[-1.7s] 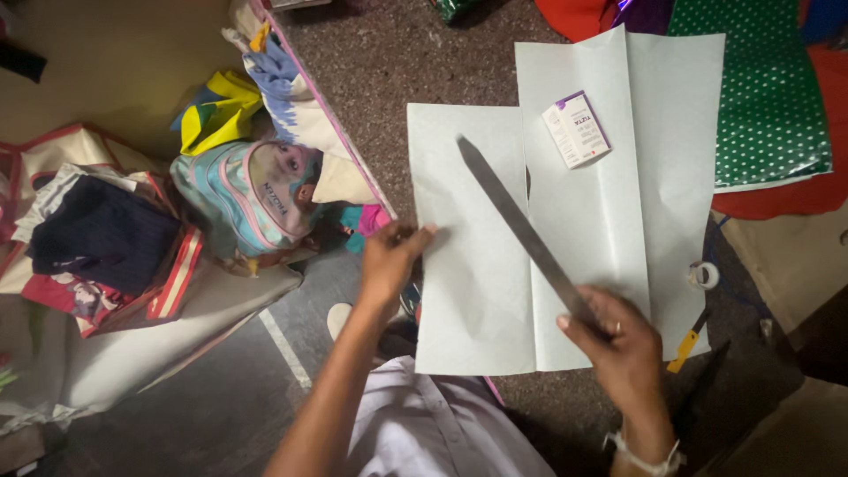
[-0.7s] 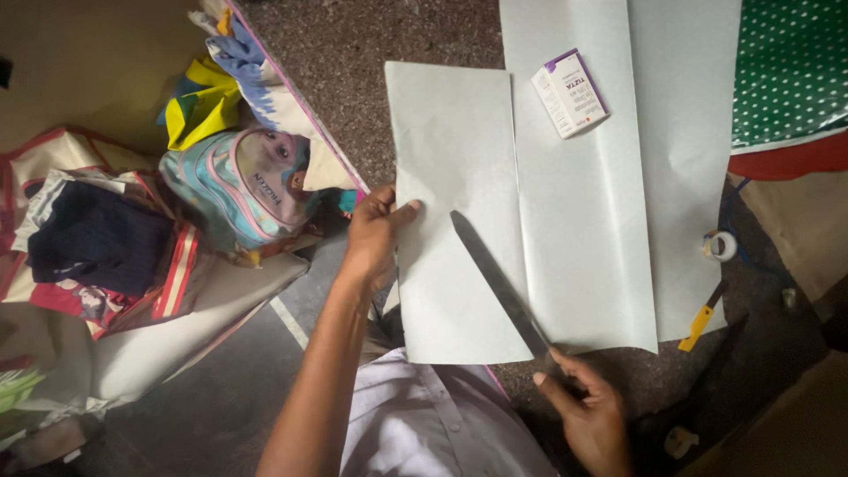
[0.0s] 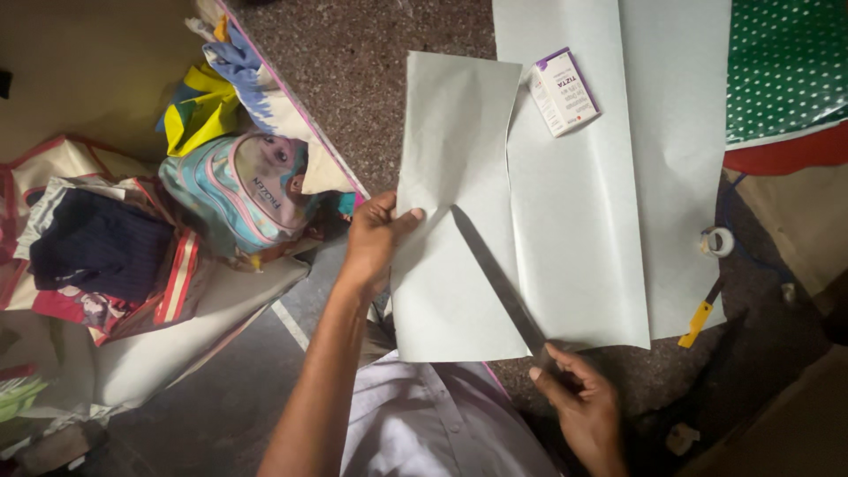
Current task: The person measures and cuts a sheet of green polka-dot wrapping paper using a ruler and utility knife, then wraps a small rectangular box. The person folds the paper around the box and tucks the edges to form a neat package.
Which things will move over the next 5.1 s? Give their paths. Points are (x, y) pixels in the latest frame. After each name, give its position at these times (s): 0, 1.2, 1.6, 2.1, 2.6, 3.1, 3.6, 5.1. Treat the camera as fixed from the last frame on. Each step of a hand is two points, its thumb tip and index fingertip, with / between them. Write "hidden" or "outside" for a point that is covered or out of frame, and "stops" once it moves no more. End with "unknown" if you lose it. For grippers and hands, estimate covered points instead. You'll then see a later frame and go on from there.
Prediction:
steel ruler: (519, 315) (545, 288) (555, 249) (560, 236) hidden hidden hidden hidden
large green polka-dot wrapping sheet with white back: (563, 199) (560, 202) (564, 203) (564, 192) (587, 178) (595, 154) (605, 150) (598, 134)
left hand: (423, 214)/(427, 200) (423, 217)/(409, 195) (430, 226)/(434, 209) (424, 221)/(434, 206) (686, 336)/(664, 221) (670, 305)/(644, 219) (670, 319)/(654, 232) (657, 209)/(603, 154)
right hand: (535, 375)/(546, 348) (559, 360)/(576, 339) (560, 320)/(581, 302) (563, 308)/(583, 289) (583, 244)/(597, 223) (595, 243)/(608, 222) (595, 242)/(607, 220) (601, 215)/(610, 193)

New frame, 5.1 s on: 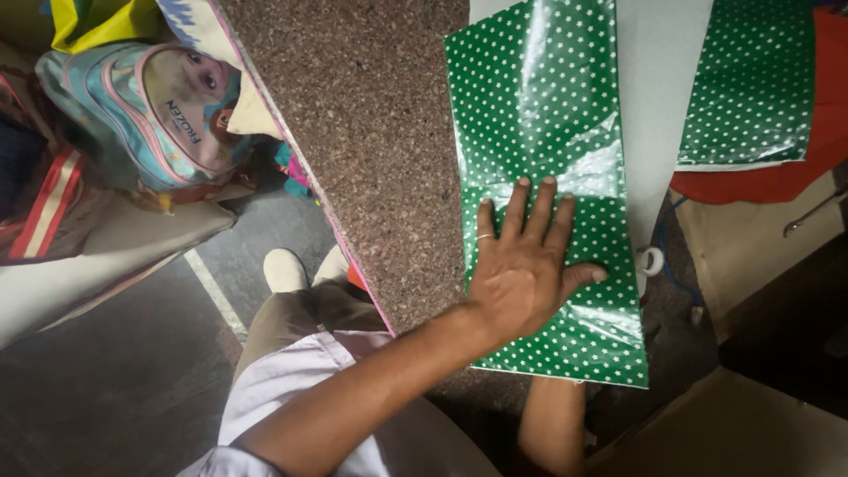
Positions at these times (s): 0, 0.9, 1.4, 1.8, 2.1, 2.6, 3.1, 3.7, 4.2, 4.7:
steel ruler: hidden hidden hidden hidden (347, 204) (496, 221) (484, 231) (494, 233) (484, 262) (484, 262)
large green polka-dot wrapping sheet with white back: (563, 172) (559, 170) (558, 163) (546, 196) (508, 212) (491, 220) (499, 222) (500, 224) (504, 224) (484, 225)
left hand: (604, 271)/(564, 194) (612, 283)/(578, 212) (609, 283)/(580, 214) (540, 309)/(492, 193) (345, 220)/(302, 164) (338, 241)/(328, 218) (330, 186)/(323, 191) (330, 190)/(324, 195) (324, 190)/(317, 192) (317, 185)/(315, 187)
right hand: (547, 252)/(561, 230) (548, 254)/(561, 231) (551, 258)/(564, 234) (530, 251)/(542, 225) (423, 264)/(430, 233) (499, 268)/(523, 250) (497, 276)/(517, 261) (486, 266)/(502, 244) (425, 261)/(430, 232) (504, 162)/(543, 128)

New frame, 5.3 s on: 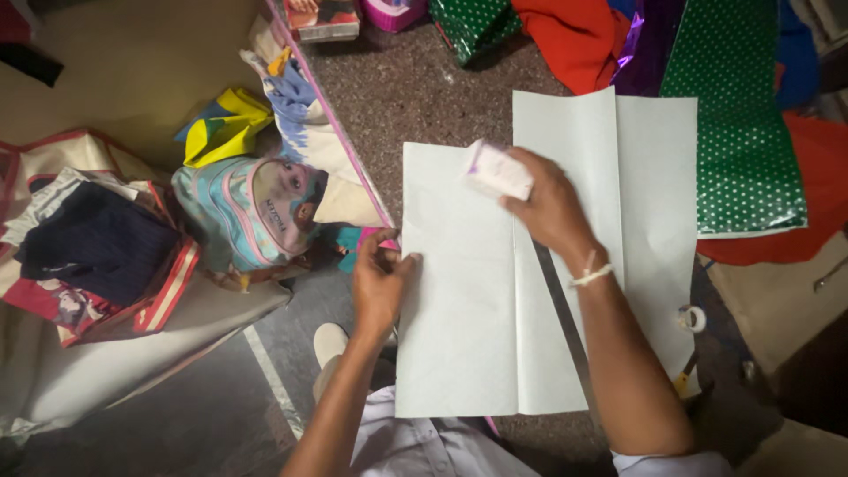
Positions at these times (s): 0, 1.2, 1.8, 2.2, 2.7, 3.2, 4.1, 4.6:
large green polka-dot wrapping sheet with white back: (546, 265) (552, 250) (549, 257) (549, 260) (550, 275) (549, 283) (538, 283) (548, 271)
small white and purple box: (498, 172) (471, 178) (560, 192) (567, 218) (574, 222) stops
left hand: (415, 259)/(396, 235) (415, 261)/(391, 235) (418, 258)/(395, 229) (418, 257)/(395, 228) (427, 212)/(413, 207) (421, 220)/(402, 184) (420, 273)/(384, 226) (440, 174)/(434, 156)
right hand: (504, 202)/(513, 153) (483, 205)/(480, 169) (550, 222)/(580, 192) (562, 244)/(595, 221) (493, 299)/(498, 288) (488, 303)/(493, 292) (488, 298)/(489, 285) (489, 298)/(494, 283)

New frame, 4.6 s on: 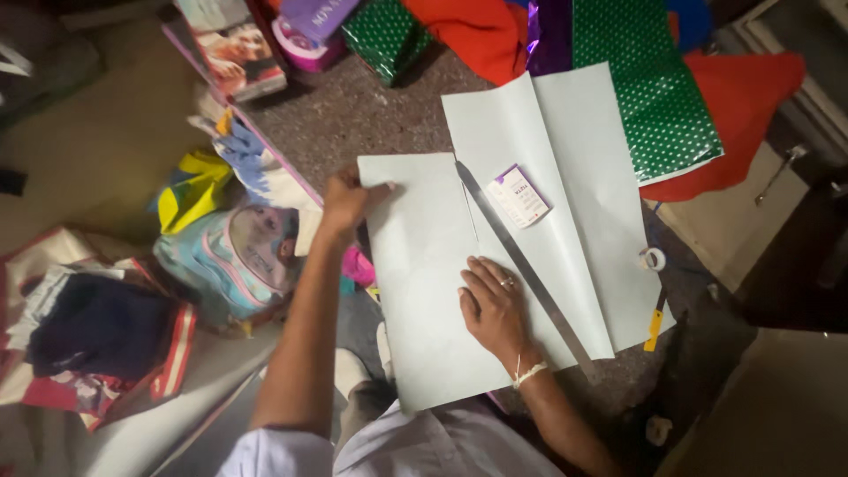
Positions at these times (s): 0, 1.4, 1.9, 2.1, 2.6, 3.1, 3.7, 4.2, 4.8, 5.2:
large green polka-dot wrapping sheet with white back: (514, 252) (521, 252) (523, 252) (523, 252) (523, 251) (524, 251) (532, 253) (537, 247) stops
left hand: (393, 187)/(384, 171) (417, 171)/(411, 161) (412, 172)/(409, 164) (410, 171)/(409, 163) (412, 172)/(402, 162) (414, 169)/(403, 162) (413, 172)/(401, 161) (408, 172)/(401, 158) stops
right hand: (464, 290)/(465, 275) (464, 299)/(475, 277) (463, 300)/(476, 275) (464, 300)/(477, 275) (465, 299)/(469, 277) (466, 301)/(461, 281) (465, 301)/(461, 281) (421, 331)/(429, 292) (416, 340)/(425, 293) (414, 343)/(425, 294)

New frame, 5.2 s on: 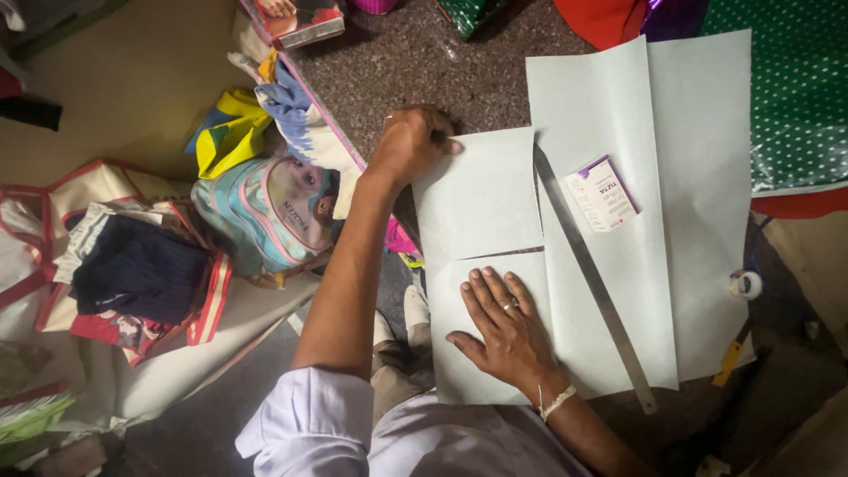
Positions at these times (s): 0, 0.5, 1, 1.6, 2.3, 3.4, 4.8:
large green polka-dot wrapping sheet with white back: (603, 245) (603, 249) (605, 247) (604, 249) (605, 245) (624, 255) (624, 255)
small white and purple box: (600, 195) (600, 195) (600, 195) (600, 195) (600, 195) (599, 196) (478, 183)
small square piece of wrapping paper: (478, 193) (478, 194) (483, 193) (484, 187) (482, 184) (429, 170) (445, 179)
left hand: (457, 149)/(450, 134) (441, 153)/(434, 136) (444, 156)/(437, 138) (447, 152)/(436, 133) (434, 152)/(433, 131) (375, 154)/(344, 115) (569, 322)/(558, 296)
right hand: (451, 336)/(467, 285) (451, 336)/(466, 285) (445, 342)/(462, 282) (443, 338)/(453, 276) (444, 338)/(456, 275) (586, 219)/(631, 186) (591, 285)/(600, 275)

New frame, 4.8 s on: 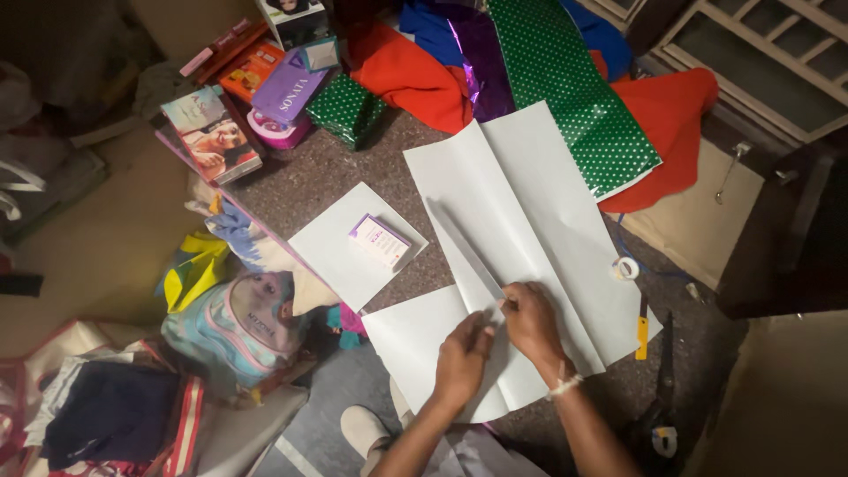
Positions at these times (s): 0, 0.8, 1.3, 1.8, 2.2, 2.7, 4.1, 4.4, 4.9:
steel ruler: (493, 288) (428, 285) (442, 290) (478, 288) (487, 285) (527, 258) (518, 265) stops
large green polka-dot wrapping sheet with white back: (517, 265) (523, 270) (671, 194) (654, 202) stops
small white and purple box: (379, 244) (379, 244) (379, 244) (379, 244) (379, 244) (379, 244) (379, 244) (384, 240) (424, 226)
left hand: (489, 332)/(478, 315) (458, 329)/(452, 310) (462, 332)/(458, 314) (498, 318)/(492, 308) (508, 316)/(495, 302) (469, 311)/(460, 288) (465, 333)/(460, 327) (465, 334)/(463, 333) (353, 288)/(305, 293)
right hand: (502, 298)/(506, 288) (569, 240)/(576, 233) (759, 166)/(773, 156) (494, 333)/(503, 306) (499, 352)/(507, 311) (541, 300)/(547, 279) (479, 272)/(497, 227) (390, 280)/(407, 227) (439, 252)/(452, 218)

